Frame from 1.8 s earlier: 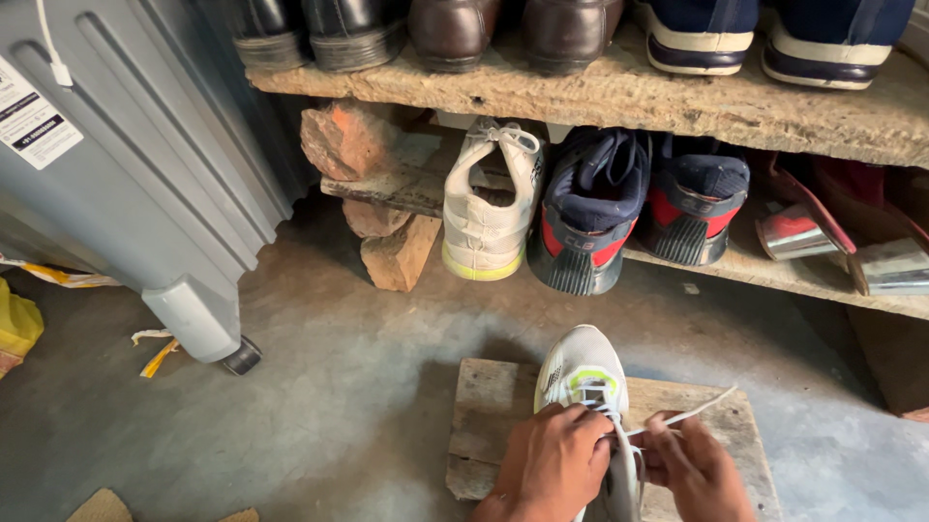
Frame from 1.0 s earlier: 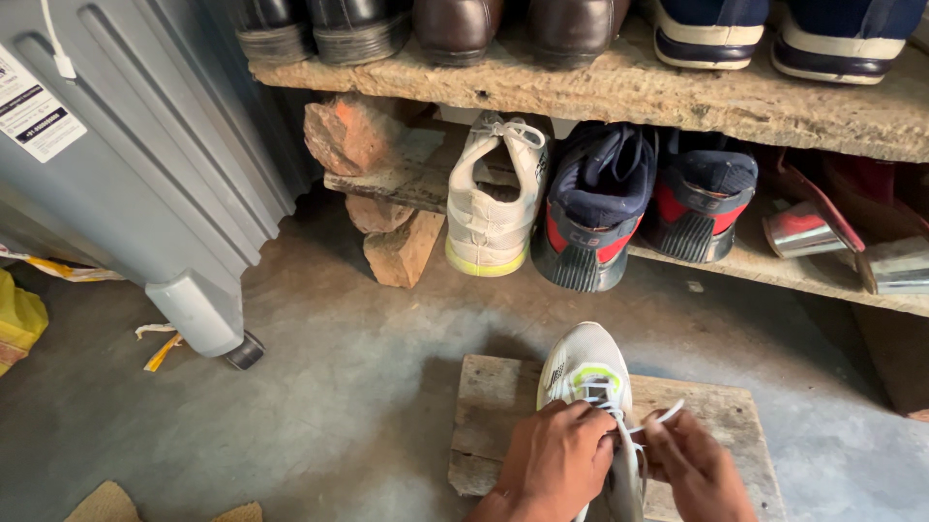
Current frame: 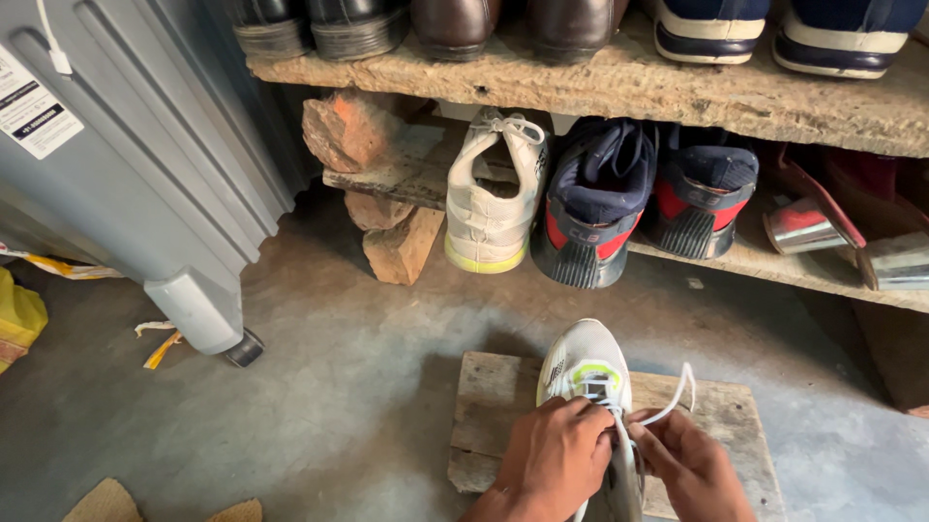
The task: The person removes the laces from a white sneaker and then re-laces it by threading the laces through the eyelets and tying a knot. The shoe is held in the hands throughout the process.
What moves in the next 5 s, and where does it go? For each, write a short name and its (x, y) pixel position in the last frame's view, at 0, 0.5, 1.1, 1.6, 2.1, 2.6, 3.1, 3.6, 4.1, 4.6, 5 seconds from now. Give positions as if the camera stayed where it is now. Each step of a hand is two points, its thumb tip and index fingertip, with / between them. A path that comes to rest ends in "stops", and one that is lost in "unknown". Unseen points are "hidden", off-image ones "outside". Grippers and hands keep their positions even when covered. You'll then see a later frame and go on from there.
white sneaker with neon green trim: (591, 397) (606, 411) (608, 413) (607, 414) (609, 414) (610, 405) (598, 432) (598, 432) (598, 432) (593, 418) (591, 413)
white shoelace: (630, 422) (614, 418) (621, 416) (624, 424) (633, 430) (636, 427) (599, 400) (622, 409) (634, 425) (607, 416) (598, 419)
left hand: (609, 436)/(609, 427) (582, 429)/(608, 403) (594, 417)/(606, 399) (617, 444)/(613, 410) (595, 443)/(599, 409) (613, 418)/(601, 412) (562, 359)/(580, 368) (623, 413)/(628, 407) (627, 421)/(616, 396) (603, 467)/(563, 441) (583, 462)/(563, 448)
right hand: (646, 425)/(638, 427) (652, 425)/(639, 426) (692, 411)/(676, 411) (737, 398)/(719, 396) (788, 396)/(765, 395) (670, 421)/(656, 409) (635, 437)/(633, 417) (660, 432)/(669, 384) (646, 435)/(644, 424) (642, 432)/(646, 428) (613, 442)/(615, 422)

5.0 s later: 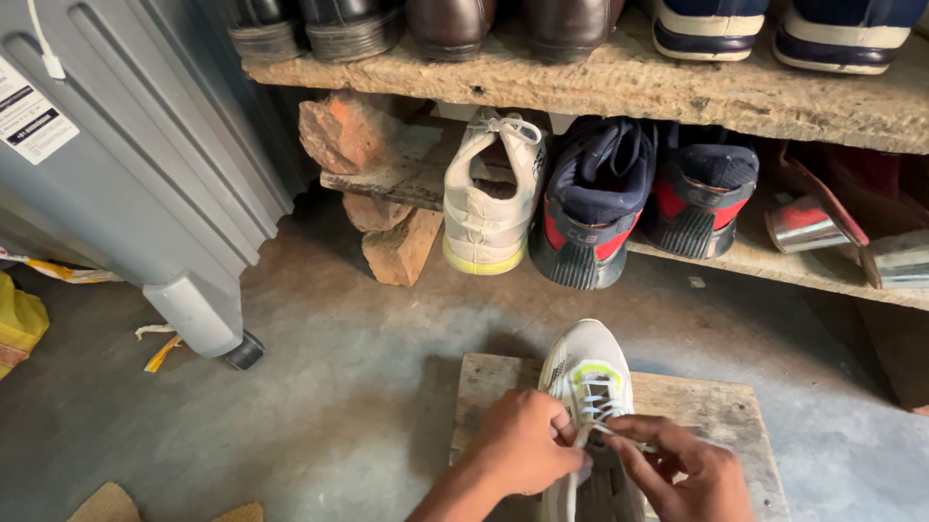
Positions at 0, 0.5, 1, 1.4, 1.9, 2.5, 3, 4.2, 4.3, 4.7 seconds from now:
white sneaker with neon green trim: (591, 413) (592, 415) (590, 417) (591, 417) (590, 418) (586, 420) (586, 420) (580, 440) (579, 437) (593, 439)
white shoelace: (599, 419) (596, 421) (597, 421) (599, 418) (595, 416) (569, 423) (553, 417) (593, 428) (592, 428) (608, 425)
left hand: (584, 463)/(564, 449) (572, 459)/(563, 450) (573, 456)/(565, 445) (578, 463)/(563, 446) (568, 440)/(566, 439) (494, 347)/(496, 357) (368, 286)/(387, 301) (577, 474)/(566, 434) (572, 468)/(565, 429) (579, 465)/(574, 427)
right hand: (615, 443)/(616, 422) (595, 455)/(602, 432) (592, 457)/(604, 440) (591, 453)/(602, 432) (591, 451)/(603, 431) (604, 455)/(628, 405) (604, 455)/(637, 405) (596, 465)/(596, 443) (594, 470)/(590, 439) (629, 467)/(634, 450)

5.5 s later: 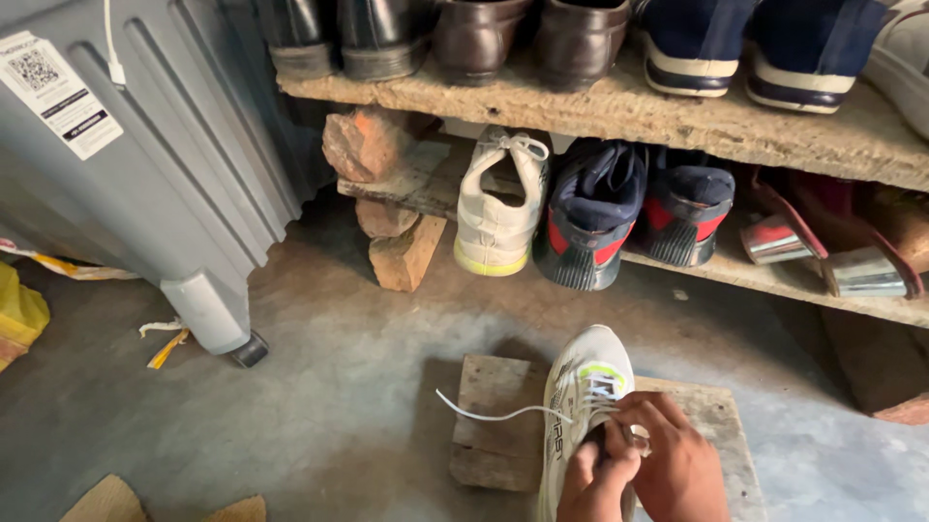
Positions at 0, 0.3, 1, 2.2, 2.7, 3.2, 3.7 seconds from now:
white sneaker with neon green trim: (585, 415) (580, 404) (592, 411) (624, 397) (636, 371) (656, 375) (652, 372)
white shoelace: (595, 405) (591, 389) (588, 404) (602, 376) (598, 360) (602, 378) (605, 371)
left hand: (628, 443)/(622, 425) (575, 396)/(606, 391) (569, 381)/(596, 378) (607, 367)/(616, 365) (578, 348)/(616, 344) (588, 331)/(632, 357) (583, 345)/(612, 354)
right hand: (610, 425)/(620, 419) (596, 421)/(606, 418) (653, 378)/(646, 369) (714, 349)/(664, 317) (669, 390)/(630, 351) (668, 426)/(655, 343) (655, 412)/(641, 369)

